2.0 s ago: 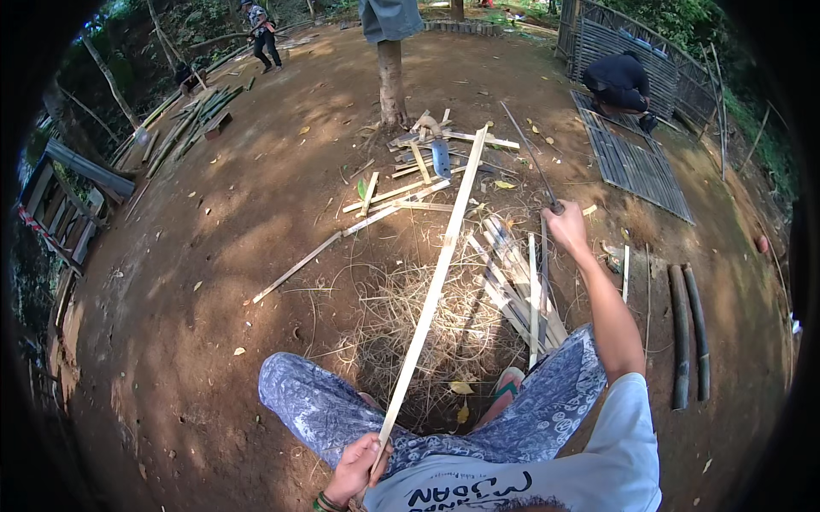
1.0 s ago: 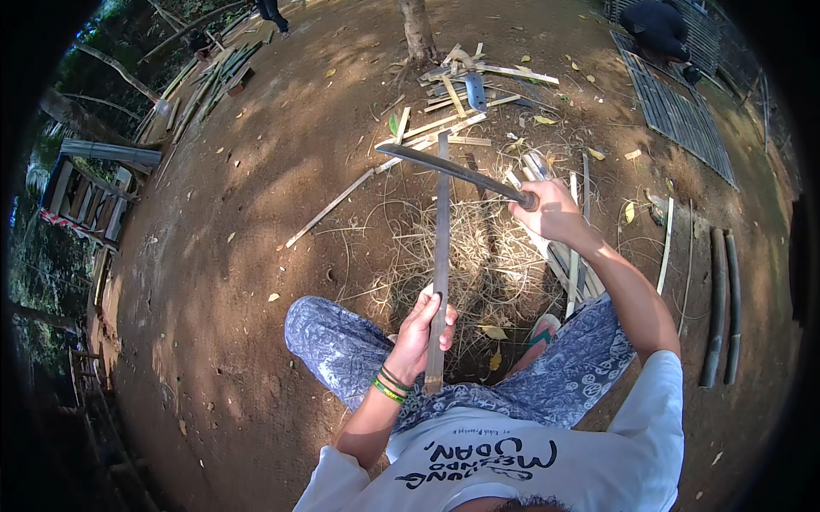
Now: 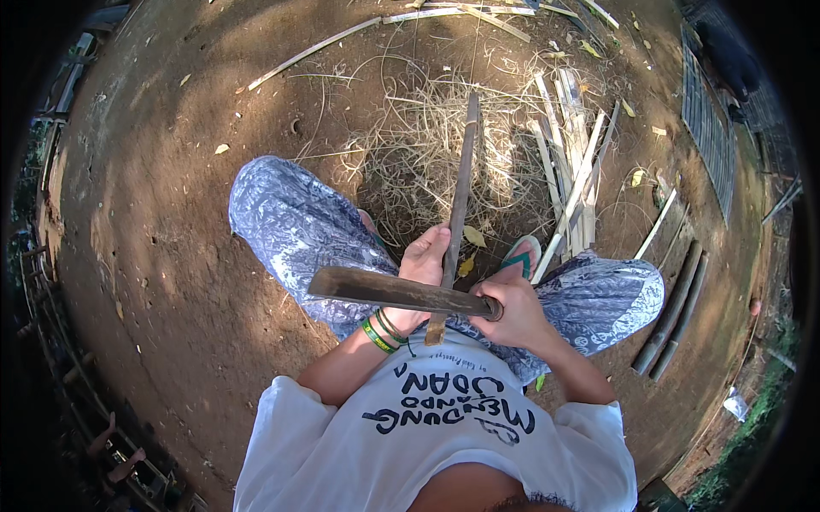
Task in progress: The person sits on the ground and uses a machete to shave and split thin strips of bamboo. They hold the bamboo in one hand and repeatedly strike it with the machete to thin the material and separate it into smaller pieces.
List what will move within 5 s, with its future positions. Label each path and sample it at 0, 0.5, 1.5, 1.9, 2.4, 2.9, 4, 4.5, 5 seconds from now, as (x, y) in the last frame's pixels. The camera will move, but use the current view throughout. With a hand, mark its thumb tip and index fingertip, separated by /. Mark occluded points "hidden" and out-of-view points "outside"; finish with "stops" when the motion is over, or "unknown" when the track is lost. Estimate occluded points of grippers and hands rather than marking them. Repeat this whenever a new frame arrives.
machete: (413, 296) (415, 275) (432, 250) (474, 159) (442, 169) (456, 161) (624, 21) (457, 109) (462, 121)
long flat bamboo strip: (457, 224) (458, 211) (464, 196) (467, 186) (452, 176) (448, 178) (529, 97) (518, 60) (532, 76)
left hand: (449, 225)/(460, 217) (449, 217)/(458, 205) (452, 211)/(462, 201) (458, 200)/(466, 192) (440, 190)/(450, 183) (433, 197)/(444, 194) (491, 168)/(495, 140) (500, 96)/(498, 75) (497, 135)/(513, 141)
right hand: (471, 316)/(481, 305) (473, 291)/(482, 283) (487, 259)/(500, 255) (516, 196)/(524, 200) (492, 198)/(500, 196) (495, 170)/(500, 172) (574, 77)/(561, 68) (526, 151)/(539, 150) (542, 139)/(554, 133)

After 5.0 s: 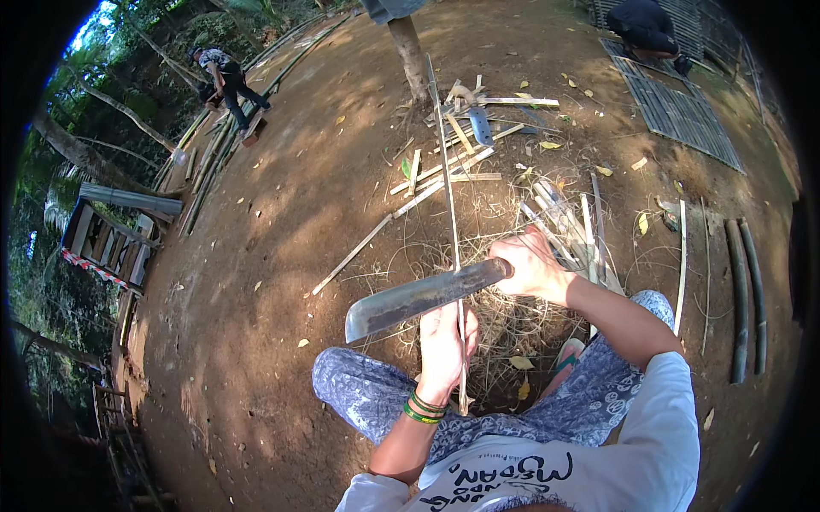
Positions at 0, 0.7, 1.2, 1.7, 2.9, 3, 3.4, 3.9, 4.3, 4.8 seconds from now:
machete: (438, 291) (469, 203) (509, 152) (579, 152) (441, 275) (430, 278) (438, 293) (470, 208) (471, 212) (462, 246)
long flat bamboo strip: (455, 243) (459, 274) (468, 299) (432, 301) (450, 259) (442, 258) (449, 265) (461, 284) stops
left hand: (448, 294)/(466, 290) (443, 338)/(452, 314) (434, 391)/(441, 365) (403, 397)/(420, 372) (393, 305)/(460, 289) (391, 306)/(451, 288) (399, 313)/(458, 298) (402, 345)/(461, 336) (406, 354)/(456, 336) (418, 367)/(454, 346)
right hand: (497, 273)/(501, 264) (514, 222)/(521, 225) (544, 190)/(551, 194) (580, 185)/(588, 190) (493, 271)/(502, 267) (488, 281)/(499, 279) (493, 276)/(503, 275) (517, 229)/(524, 237) (516, 234)/(524, 238) (512, 249)/(523, 251)

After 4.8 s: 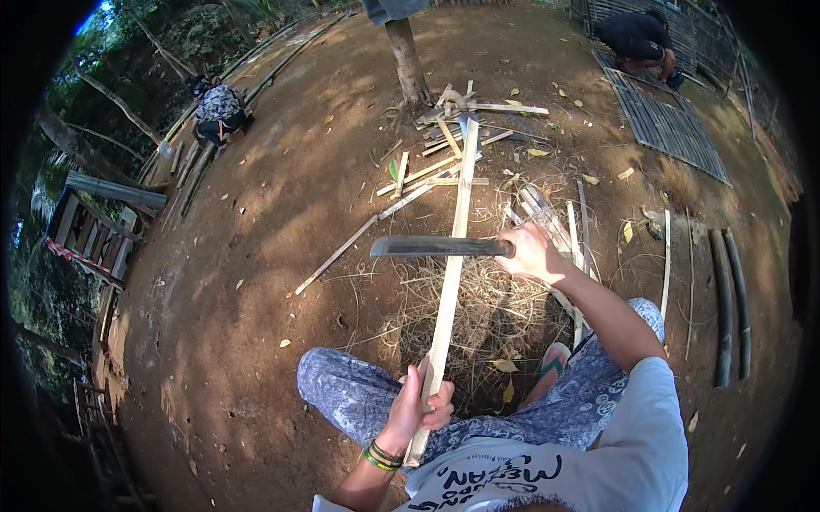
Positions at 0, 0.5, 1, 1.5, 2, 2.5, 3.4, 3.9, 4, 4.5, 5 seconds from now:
machete: (451, 247) (481, 195) (562, 110) (563, 89) (497, 166) (480, 211) (479, 199) (482, 192) (524, 161) (461, 225) (476, 213)
long flat bamboo strip: (450, 288) (458, 293) (501, 253) (527, 199) (499, 221) (472, 278) (425, 310) (435, 318) (449, 313) (438, 315) (435, 323)
left hand: (408, 366)/(444, 347) (418, 377)/(441, 356) (468, 358)/(469, 327) (513, 235)/(522, 225) (493, 254)/(491, 213) (471, 304)/(469, 264) (420, 347)/(426, 326) (424, 367)/(432, 343) (419, 394)/(431, 372) (426, 364)/(435, 342) (423, 378)/(433, 359)
right hand: (501, 251)/(511, 254) (518, 226)/(527, 232) (535, 160)/(538, 169) (545, 156)/(551, 173) (554, 193)/(553, 188) (539, 216)/(539, 208) (531, 226)/(535, 230) (534, 216)/(539, 217) (559, 198)/(564, 200) (521, 237)/(525, 233) (533, 229)/(536, 223)

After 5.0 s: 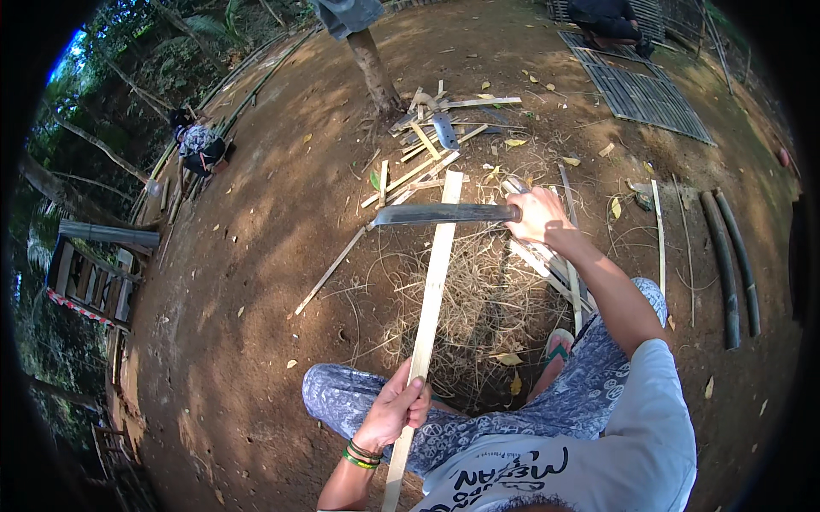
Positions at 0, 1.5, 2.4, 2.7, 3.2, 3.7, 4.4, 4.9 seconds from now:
machete: (456, 212) (448, 224) (471, 174) (424, 259) (418, 281) (452, 193) (406, 314) (421, 278)
long flat bamboo strip: (427, 326) (428, 344) (410, 339) (411, 337) (420, 331) (417, 351) (417, 334) (422, 340)
left hand: (421, 381)/(429, 362) (425, 399)/(435, 385) (408, 385)/(421, 367) (405, 360)/(425, 362) (414, 359)/(425, 380) (408, 388)/(419, 409) (408, 350)/(420, 379) (410, 371)/(424, 398)
right hand: (515, 220)/(518, 214) (501, 232)/(507, 230) (509, 216)/(517, 218) (481, 265)/(487, 260) (483, 268)/(481, 260) (505, 215)/(511, 214) (469, 294)/(474, 285) (483, 262)/(495, 260)

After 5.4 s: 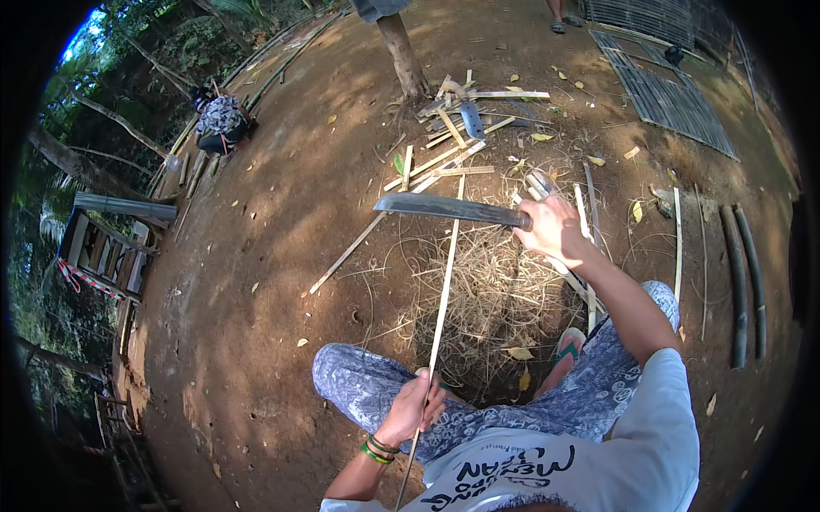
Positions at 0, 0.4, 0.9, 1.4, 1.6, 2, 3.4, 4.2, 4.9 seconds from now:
machete: (461, 210) (456, 233) (494, 165) (487, 143) (472, 140) (449, 179) (429, 282) (450, 321) (459, 310)
long flat bamboo strip: (437, 335) (434, 339) (444, 345) (312, 255) (292, 212) (358, 262) (413, 302) (416, 336) (396, 326)
left hand: (421, 369)/(432, 396) (420, 376)/(428, 401) (417, 389)/(426, 415) (315, 271)/(340, 274) (309, 218)/(318, 201) (382, 241)/(371, 228) (339, 299)/(406, 312) (339, 365)/(390, 385) (314, 359)/(364, 378)
right hand: (518, 229)/(525, 226) (517, 240)/(523, 236) (544, 199)/(548, 205) (520, 195)/(536, 202) (496, 218)/(511, 226) (464, 234)/(476, 250) (458, 333)/(480, 338) (477, 356)/(486, 358) (483, 338)/(491, 340)

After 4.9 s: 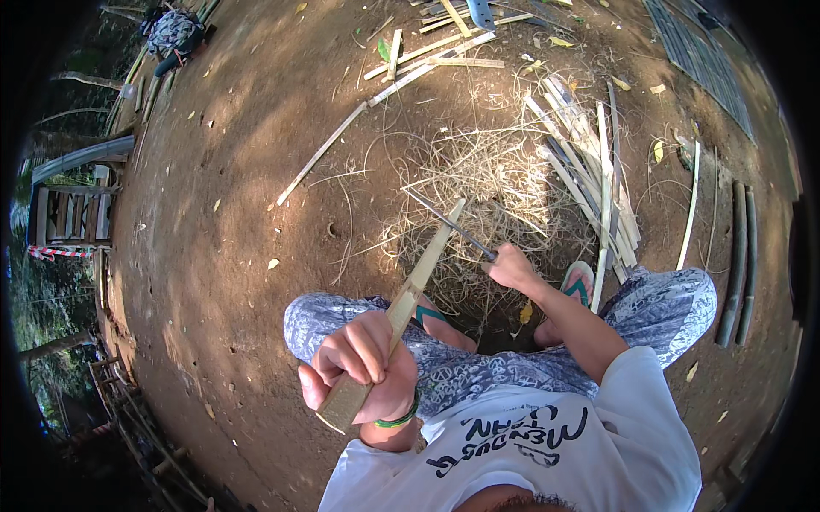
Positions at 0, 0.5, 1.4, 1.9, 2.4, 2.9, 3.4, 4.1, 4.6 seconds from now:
machete: (459, 230) (464, 249) (449, 266) (477, 227) (477, 224) (470, 233) (473, 242) (485, 235) (480, 241)
long flat bamboo strip: (405, 302) (391, 297) (422, 307) (412, 303) (402, 305) (375, 304) (375, 311) (363, 307) (373, 294)
left hand: (290, 372)/(365, 385) (276, 367)/(346, 383) (395, 443)/(383, 403) (374, 436)/(371, 399) (356, 431)/(363, 398) (243, 351)/(311, 378) (247, 356)/(315, 377) (233, 403)/(303, 358) (248, 407)/(309, 336)
right hand: (487, 266)/(495, 269) (486, 271)/(493, 269) (487, 290)/(495, 286) (499, 263)/(510, 264) (500, 255)/(510, 256) (492, 272)/(502, 271) (486, 280)/(497, 281) (493, 271)/(500, 279) (487, 278)/(498, 283)

